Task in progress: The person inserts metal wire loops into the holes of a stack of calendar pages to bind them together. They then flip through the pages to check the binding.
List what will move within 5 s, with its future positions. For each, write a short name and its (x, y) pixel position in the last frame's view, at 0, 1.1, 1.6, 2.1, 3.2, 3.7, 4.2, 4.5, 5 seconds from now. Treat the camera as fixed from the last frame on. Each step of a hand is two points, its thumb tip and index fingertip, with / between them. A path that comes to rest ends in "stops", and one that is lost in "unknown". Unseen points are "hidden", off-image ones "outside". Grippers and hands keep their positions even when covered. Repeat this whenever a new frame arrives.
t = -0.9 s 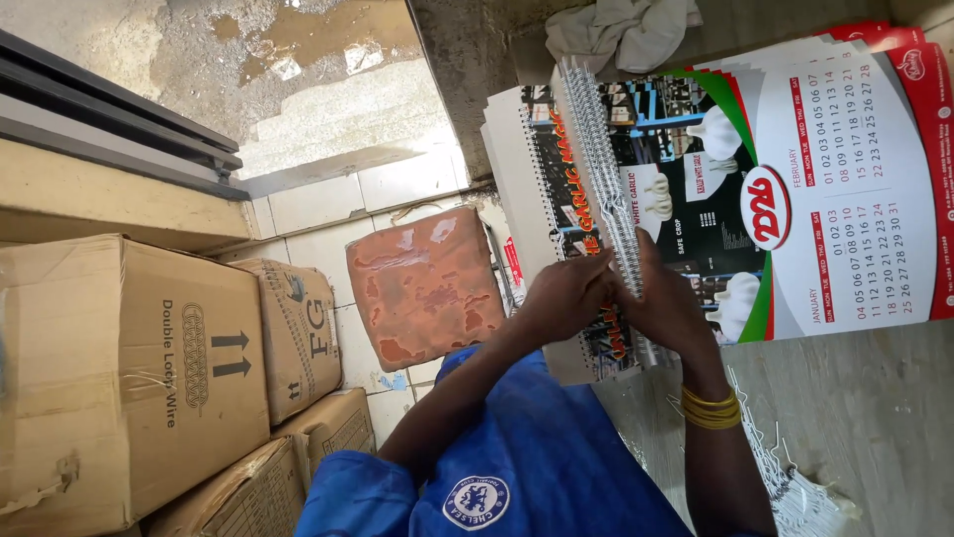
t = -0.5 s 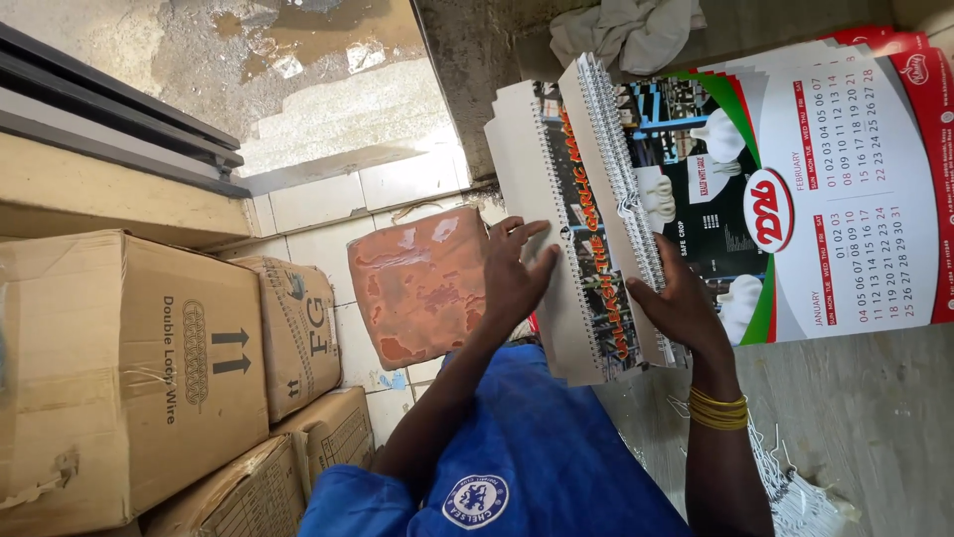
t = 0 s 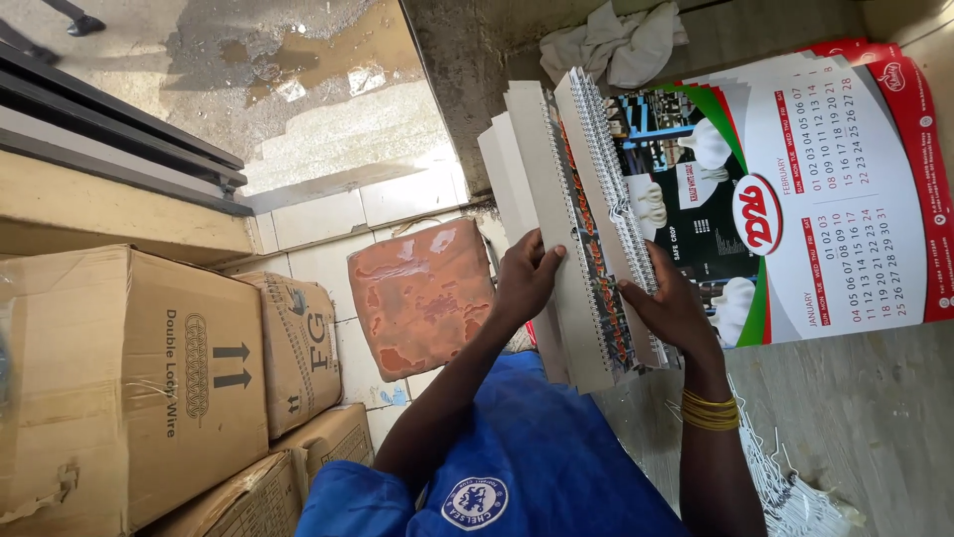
left hand: (564, 246)/(557, 223) (561, 238)/(572, 220) (585, 247)/(560, 213) (579, 246)/(550, 219) (638, 268)/(612, 269) (573, 261)/(555, 212) (573, 246)/(557, 240) (602, 249)/(601, 240) (609, 260)/(599, 241)
right hand: (614, 279)/(633, 238) (618, 282)/(637, 241) (626, 283)/(634, 240) (629, 282)/(636, 238) (638, 276)/(650, 229) (643, 279)/(662, 235) (639, 279)/(658, 234) (636, 276)/(655, 234) (606, 287)/(642, 235)

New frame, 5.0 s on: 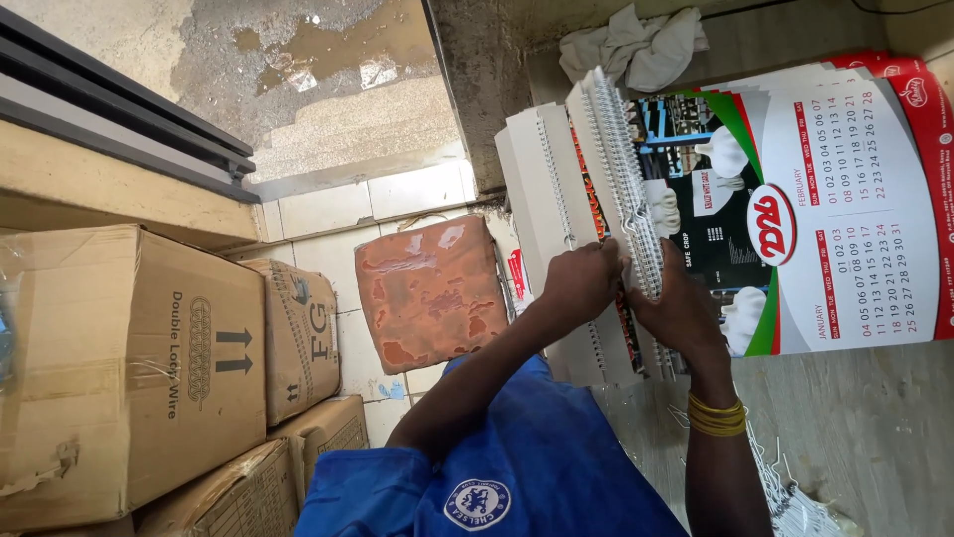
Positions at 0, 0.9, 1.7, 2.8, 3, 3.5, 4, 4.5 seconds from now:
left hand: (623, 264)/(613, 245) (631, 274)/(610, 224) (580, 240)/(527, 201) (603, 249)/(575, 219) (593, 263)/(608, 238) (575, 278)/(585, 263) (576, 264)/(577, 258) (628, 279)/(617, 217)
right hand: (620, 291)/(657, 240) (627, 284)/(662, 242) (637, 289)/(664, 247) (627, 286)/(661, 246) (645, 282)/(671, 240) (649, 283)/(670, 245) stops

